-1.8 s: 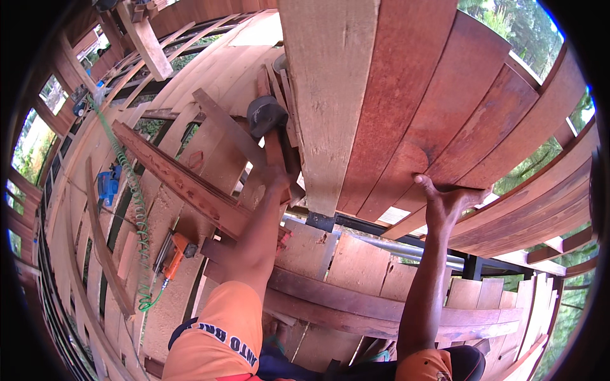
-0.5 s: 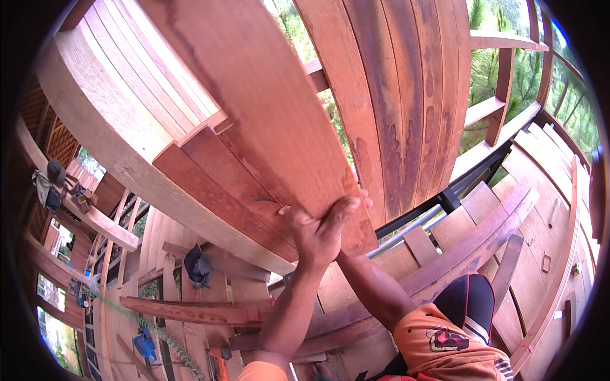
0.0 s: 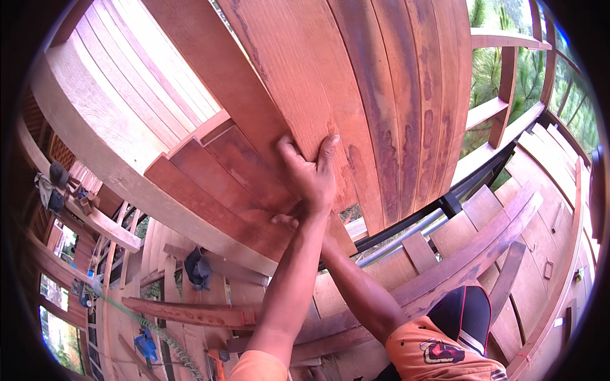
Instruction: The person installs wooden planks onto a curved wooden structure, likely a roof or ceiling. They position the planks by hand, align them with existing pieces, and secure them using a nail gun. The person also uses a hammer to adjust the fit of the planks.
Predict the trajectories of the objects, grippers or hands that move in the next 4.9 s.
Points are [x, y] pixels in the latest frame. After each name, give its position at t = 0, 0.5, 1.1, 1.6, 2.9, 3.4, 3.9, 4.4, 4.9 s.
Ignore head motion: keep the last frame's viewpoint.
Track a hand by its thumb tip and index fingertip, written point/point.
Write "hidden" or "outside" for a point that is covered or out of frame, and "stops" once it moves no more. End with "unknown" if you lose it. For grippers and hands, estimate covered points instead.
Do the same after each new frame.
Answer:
medium wooden plank with a dark wavy stain: [286, 67] [313, 76] [317, 96] [323, 101] [321, 97] [325, 117] [324, 120] [318, 94] [326, 119]
long smooth wooden plank: [219, 62] [216, 73] [226, 88] [231, 96] [245, 97] [247, 111] [249, 120] [225, 98] [231, 118]
bunch of short reddish wooden planks: [224, 186] [215, 184] [214, 183] [211, 182] [212, 177] [217, 181] [213, 183] [206, 193] [203, 184]
left hand: [335, 134]/[298, 126] [344, 112]/[325, 81] [337, 126]/[339, 101] [343, 131]/[344, 101] [341, 135]/[339, 105] [341, 126]/[333, 96] [341, 135]/[335, 104] [338, 146]/[331, 114] [331, 140]/[327, 109]
right hand: [284, 215]/[322, 179] [286, 202]/[317, 175] [273, 216]/[325, 177] [274, 218]/[325, 177] [276, 217]/[328, 178] [270, 213]/[328, 174] [272, 216]/[328, 176] [269, 221]/[320, 183] [275, 219]/[328, 180]

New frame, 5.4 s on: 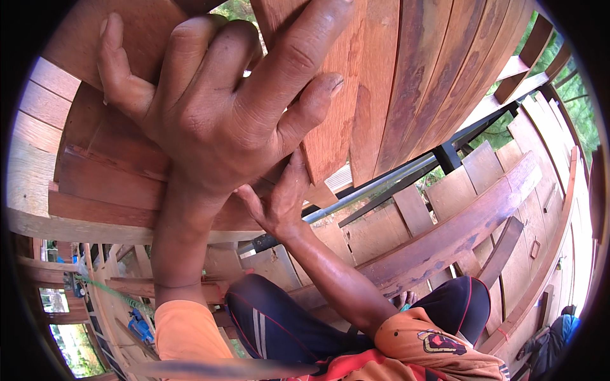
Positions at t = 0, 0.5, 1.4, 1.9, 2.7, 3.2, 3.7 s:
medium wooden plank with a dark wavy stain: [329, 43] outside [348, 22] outside outside [280, 61] [200, 18]
long smooth wooden plank: [133, 38] [95, 35] [126, 21] hidden hidden [134, 31] outside
bunch of short reddish wooden planks: [119, 181] [125, 180] [138, 178] [95, 186] [121, 155] [176, 185] [198, 160]
left hand: [322, 72]/[323, 9] [333, 71]/[323, 6] [337, 62]/[351, 0] [361, 116]/outside [349, 168]/outside [335, 88]/outside [331, 82]/outside
right hand: [236, 185]/[293, 136] [254, 171]/[282, 134] [328, 83]/[414, 31] [373, 93]/[398, 50] [313, 148]/[356, 105] [307, 152]/[342, 111] [333, 152]/[342, 142]

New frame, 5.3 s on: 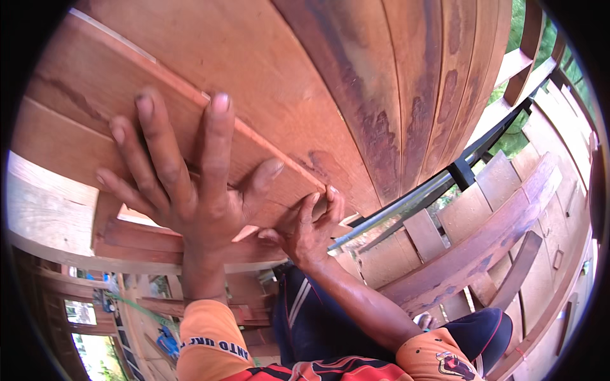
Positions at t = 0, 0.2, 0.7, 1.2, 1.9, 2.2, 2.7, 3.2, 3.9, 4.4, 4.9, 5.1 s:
medium wooden plank with a dark wavy stain: [133, 100] [105, 98] [93, 68] [126, 20] [101, 89] [161, 107] [165, 104] [163, 101] [127, 65] [129, 37] [128, 39] [145, 41]
long smooth wooden plank: [76, 152] [53, 138] [46, 109] [75, 66] [66, 138] [127, 154] [125, 141] [126, 138] [92, 102] [95, 72] [94, 76] [98, 67]
bunch of short reddish wooden planks: [162, 243] [153, 241] [167, 234] [213, 229] [193, 253] [185, 251] [180, 230] [184, 224] [189, 220] [200, 212] [203, 219] [200, 207]
left hand: [290, 154]/[222, 84] [266, 183]/[203, 130] [288, 182]/[284, 132] [240, 78]/outside [257, 187]/[256, 133] [277, 238]/[265, 224] [314, 237]/[312, 231] [314, 232]/[307, 223] [324, 236]/[311, 226] [328, 224]/[311, 214] [321, 223]/[300, 214] [321, 212]/[294, 203]
right hand: [264, 231]/[315, 188] [259, 232]/[303, 192] [267, 219]/[312, 183] [276, 210]/[322, 175] [253, 231]/[287, 186] [264, 223]/[301, 177] [259, 224]/[298, 176] [259, 224]/[297, 177] [275, 204]/[309, 174] [293, 192]/[315, 170] [267, 216]/[312, 177] [267, 206]/[311, 169]

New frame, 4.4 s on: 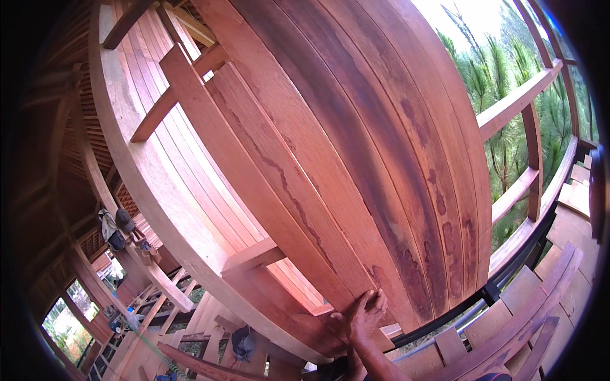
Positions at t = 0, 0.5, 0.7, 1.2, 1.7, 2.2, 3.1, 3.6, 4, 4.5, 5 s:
medium wooden plank with a dark wavy stain: [281, 176] [280, 178] [290, 185] [341, 253] [316, 240] [328, 241] [329, 243] [407, 226] [562, 216] hidden [554, 329]
long smooth wooden plank: [248, 181] [248, 184] [253, 180] [392, 340] [273, 228] [283, 239] [278, 249] [270, 232] [271, 241] [273, 252] [292, 246]
bunch of short reddish wooden planks: [281, 305] [282, 309] [285, 300] [277, 303] [269, 307] [272, 303] [269, 305] [268, 301] [271, 301] [276, 301] [278, 310]
left hand: [373, 335]/[362, 329] [368, 333]/[354, 327] [370, 324]/[353, 317] [378, 308]/[353, 298] [336, 323]/[321, 317] [331, 317]/[313, 317] [348, 318]/[305, 319] [354, 319]/[301, 314] unknown
right hand: [355, 304]/[372, 289] [333, 316]/[370, 291] [336, 309]/[370, 286] [348, 306]/[373, 288] [333, 315]/[369, 291] [341, 310]/[375, 286] [349, 298]/[374, 285] [387, 237]/[408, 229] [561, 188]/[561, 207] unknown

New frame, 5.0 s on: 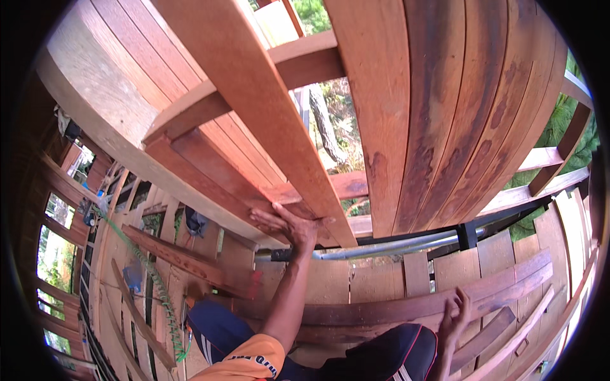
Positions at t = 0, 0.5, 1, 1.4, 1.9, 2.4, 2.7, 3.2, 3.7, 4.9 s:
long smooth wooden plank: [253, 90] [331, 87] [337, 101] [344, 102] [324, 101] [313, 109] [322, 98] [274, 83] [289, 70] [107, 185]
bunch of short reddish wooden planks: [224, 181] [235, 165] [224, 166] [231, 163] [230, 169] [218, 168] [214, 168] [214, 164] [220, 170] [139, 212]
left hand: [336, 216]/[272, 204] [332, 206]/[283, 196] [326, 217]/[283, 199] [322, 216]/[285, 197] [306, 212]/[283, 197] [282, 211]/[249, 196] [273, 218]/[249, 196] [261, 215]/[233, 201] [254, 217]/[231, 203] [199, 275]/[184, 227]
right hand: [451, 304]/[461, 292] [324, 217]/[325, 201] [328, 217]/[328, 207] [330, 223]/[329, 214] [319, 228]/[321, 215] [307, 232]/[306, 218] [290, 231]/[290, 213] [281, 227]/[279, 212] [283, 238]/[278, 228] [163, 260]/[160, 236]

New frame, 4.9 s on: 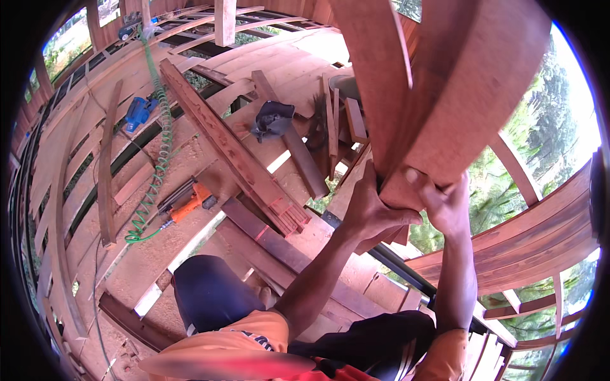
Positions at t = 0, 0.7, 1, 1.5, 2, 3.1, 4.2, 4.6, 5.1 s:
medium wooden plank with a dark wavy stain: [454, 375] [454, 375] [454, 375] [454, 375] [454, 375] outside [300, 62] [289, 129] [330, 122]
long smooth wooden plank: [467, 105] [295, 143] [300, 167] [311, 153] [308, 125] stops
bunch of short reddish wooden planks: [396, 114] [319, 178] [312, 187] [315, 176] [315, 147] stops
left hand: [422, 220]/[394, 162] [319, 175]/[317, 164] [324, 195]/[317, 186] [316, 159]/[308, 151] [284, 137]/[309, 133] unknown
right hand: [415, 184]/[421, 164] [317, 194]/[346, 164] [323, 257]/[345, 242] [314, 186]/[327, 185] [330, 250]/[330, 241] outside [369, 332]/[393, 295] [363, 320]/[374, 290] [349, 322]/[358, 295]

